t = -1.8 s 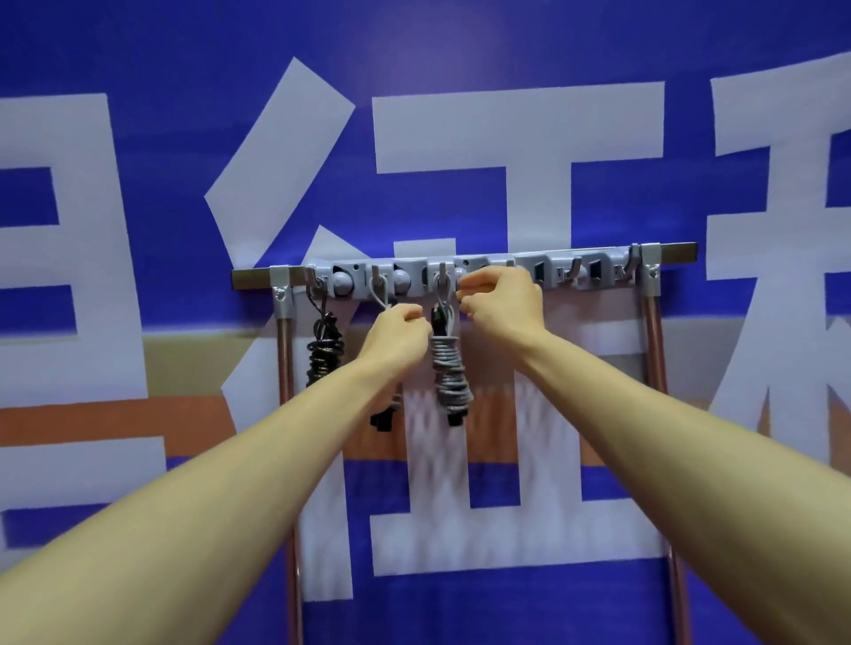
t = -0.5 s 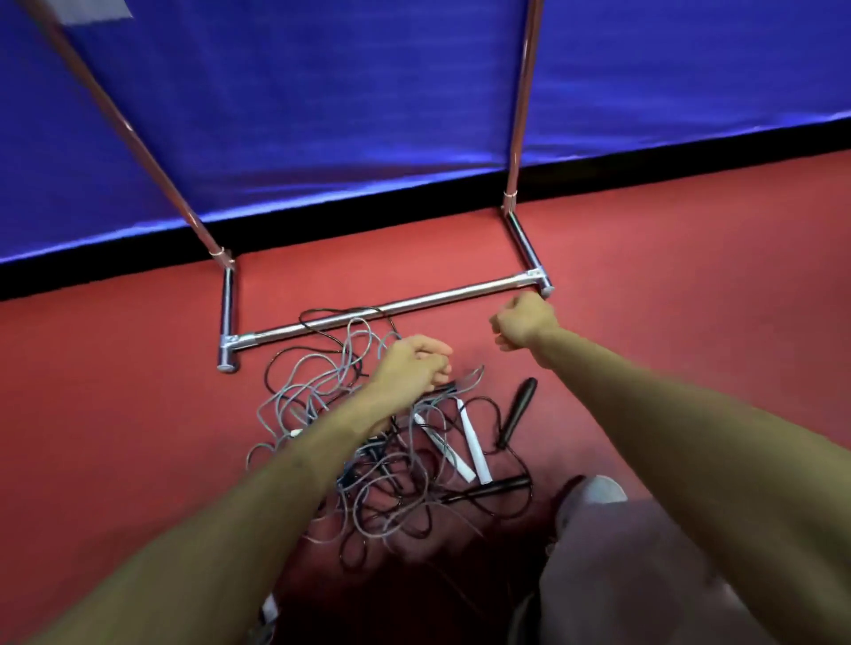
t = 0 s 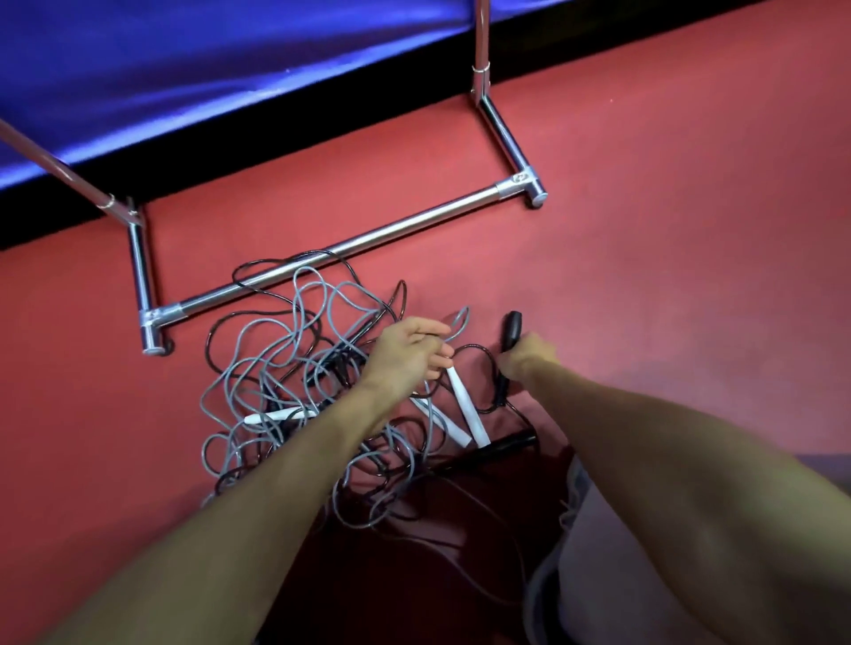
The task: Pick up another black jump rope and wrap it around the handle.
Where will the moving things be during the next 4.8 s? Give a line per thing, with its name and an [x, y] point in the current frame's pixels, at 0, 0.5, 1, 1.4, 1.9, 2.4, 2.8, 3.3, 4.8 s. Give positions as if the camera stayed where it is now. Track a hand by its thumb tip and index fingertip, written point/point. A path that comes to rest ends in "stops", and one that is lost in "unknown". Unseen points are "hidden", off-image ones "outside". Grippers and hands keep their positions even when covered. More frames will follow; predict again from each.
black jump rope: [507, 356] [353, 178] hidden hidden hidden hidden hidden hidden hidden
left hand: [432, 341]/[449, 333] [236, 237]/[241, 179] unknown
right hand: [505, 359]/[513, 356] [392, 177]/[378, 165] unknown

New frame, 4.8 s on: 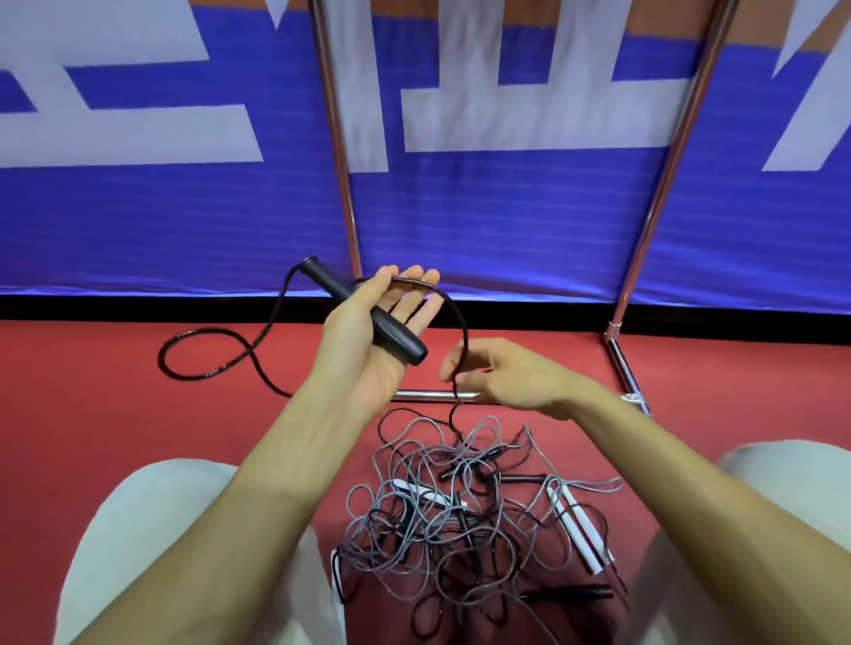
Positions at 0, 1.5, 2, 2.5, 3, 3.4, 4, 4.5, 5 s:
black jump rope: [370, 315] [395, 301] [361, 296] [441, 343] [411, 315] [351, 300] [438, 344] [412, 311] [355, 312]
left hand: [393, 271]/[402, 270] [425, 245]/[439, 258] [389, 257]/[386, 235] [475, 301]/[500, 326] [455, 283]/[464, 295] [359, 238]/[370, 239] [481, 336]/[498, 335] [453, 277]/[461, 275] [365, 259]/[370, 242]
right hand: [461, 380]/[444, 382] [514, 300]/[499, 298] [486, 322]/[471, 322] [514, 264]/[518, 252] [511, 286]/[501, 284] [426, 382]/[421, 387] [550, 237]/[547, 235] [522, 257]/[499, 281] [459, 342]/[445, 346]

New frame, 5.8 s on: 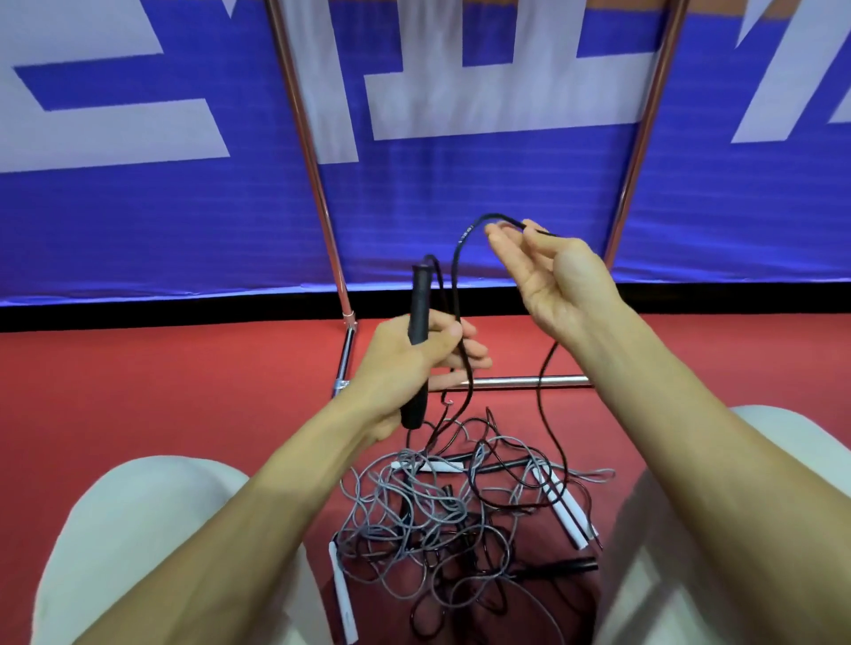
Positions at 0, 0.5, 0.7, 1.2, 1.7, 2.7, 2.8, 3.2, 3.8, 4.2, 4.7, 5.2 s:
black jump rope: [419, 343] [337, 302] [330, 300] [399, 327] [441, 343] [332, 303] [348, 308] [417, 326] [350, 315] [396, 335] [423, 353] [413, 329]
left hand: [460, 327]/[471, 335] [348, 249]/[356, 238] [330, 243]/[340, 232] [433, 310]/[444, 299] [471, 342]/[482, 352] [341, 252]/[356, 249] [372, 273]/[387, 273] [441, 334]/[453, 332] [383, 273]/[384, 279] [416, 308]/[431, 307] [455, 337]/[451, 357] [411, 334]/[394, 344]
right hand: [518, 234]/[515, 219] [429, 374]/[399, 362] [414, 363]/[407, 372] [476, 248]/[475, 250] [537, 224]/[530, 232] [451, 375]/[453, 365] [453, 341]/[461, 323] [479, 261]/[485, 243] [419, 328]/[420, 336] [475, 263]/[476, 279] [467, 264]/[465, 279] [461, 248]/[439, 318]

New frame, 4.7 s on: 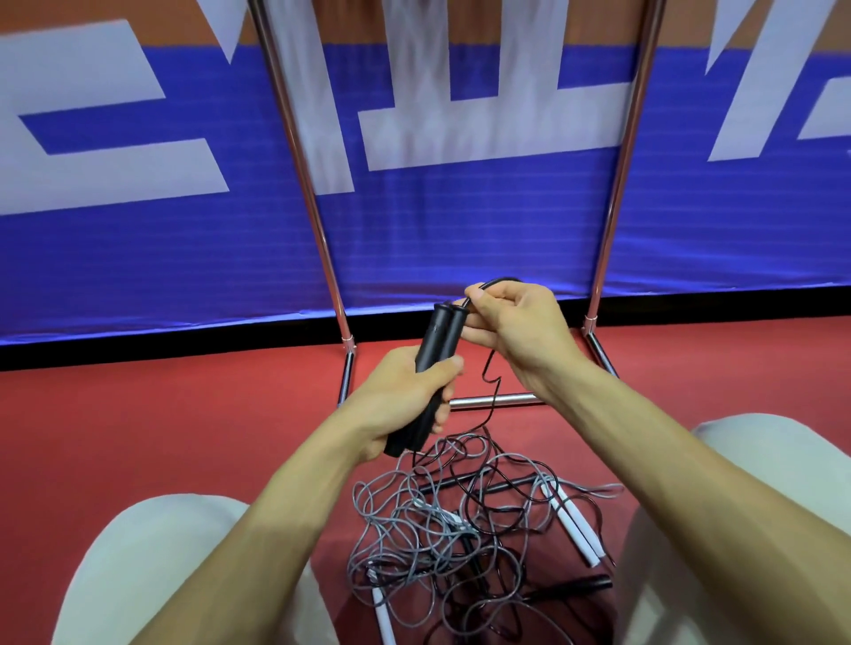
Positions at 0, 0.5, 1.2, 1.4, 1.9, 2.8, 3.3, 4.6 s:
black jump rope: [429, 376] [418, 354] [433, 358] [436, 349] [417, 331] [319, 292] [410, 359] [402, 342]
left hand: [459, 359]/[456, 379] [416, 359]/[401, 369] [458, 381]/[439, 371] [446, 377]/[446, 351] [438, 334]/[410, 358] [352, 268]/[342, 300] [429, 332]/[405, 385] [366, 331]/[369, 364]
right hand: [467, 289]/[467, 303] [461, 274]/[443, 341] [465, 298]/[488, 322] [479, 285]/[498, 309] [482, 249]/[482, 309] [433, 422]/[467, 424] [450, 344]/[442, 341] [473, 424]/[471, 429]

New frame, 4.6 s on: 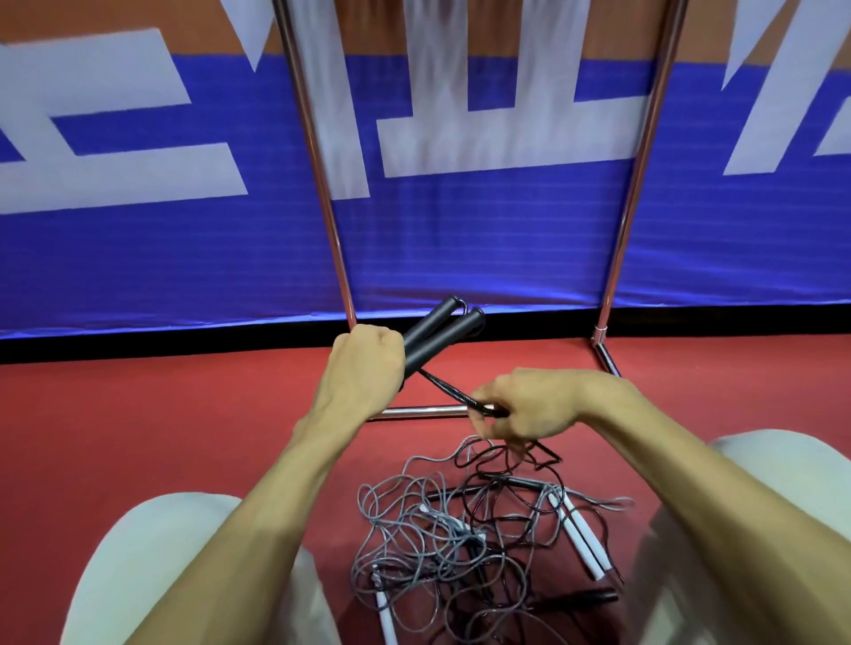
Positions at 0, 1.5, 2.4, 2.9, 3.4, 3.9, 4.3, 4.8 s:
black jump rope: [418, 347] [488, 372] [422, 324] [458, 391] [503, 435] [491, 357] [442, 325] [432, 347]
left hand: [382, 335]/[385, 368] [469, 398]/[474, 384] [418, 340]/[405, 340] [434, 421]/[444, 391] [501, 467]/[473, 443] [492, 383]/[468, 379] [439, 348]/[446, 300] [440, 376]/[410, 356]
right hand: [485, 430]/[483, 435] [491, 326]/[515, 352] [491, 395]/[494, 401] [472, 377]/[470, 373] [462, 396]/[496, 367] [489, 330]/[498, 328] [466, 364]/[493, 405] [483, 391]/[487, 398]

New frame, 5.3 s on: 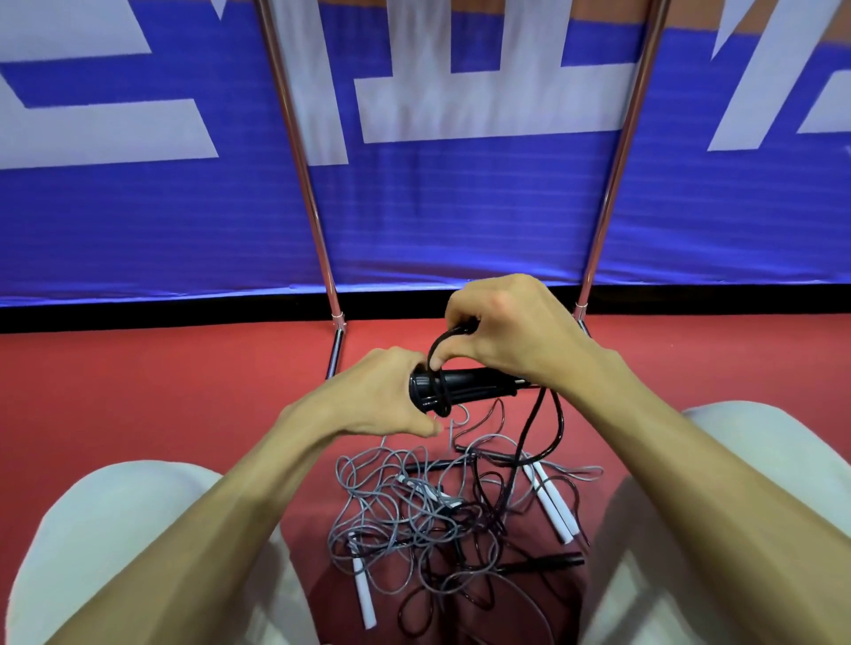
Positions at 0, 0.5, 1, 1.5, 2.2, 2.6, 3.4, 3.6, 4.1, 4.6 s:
black jump rope: [455, 388] [470, 393] [443, 335] [401, 308] [444, 369] [464, 379] [411, 307] [387, 301] [421, 364] [464, 383]
left hand: [442, 429]/[426, 402] [451, 415]/[436, 402] [418, 333]/[430, 301] [394, 316]/[384, 320] [450, 415]/[413, 377] [450, 400]/[446, 394] [413, 307]/[416, 306] [403, 316]/[383, 308] [418, 398]/[416, 374] [466, 411]/[456, 400]
right hand: [426, 363]/[462, 337] [472, 352]/[477, 342] [459, 335]/[455, 360] [461, 404]/[478, 401] [444, 318]/[461, 302] [444, 322]/[476, 323] [432, 336]/[453, 369] [456, 372]/[473, 380] [432, 360]/[440, 344] [456, 352]/[463, 322]

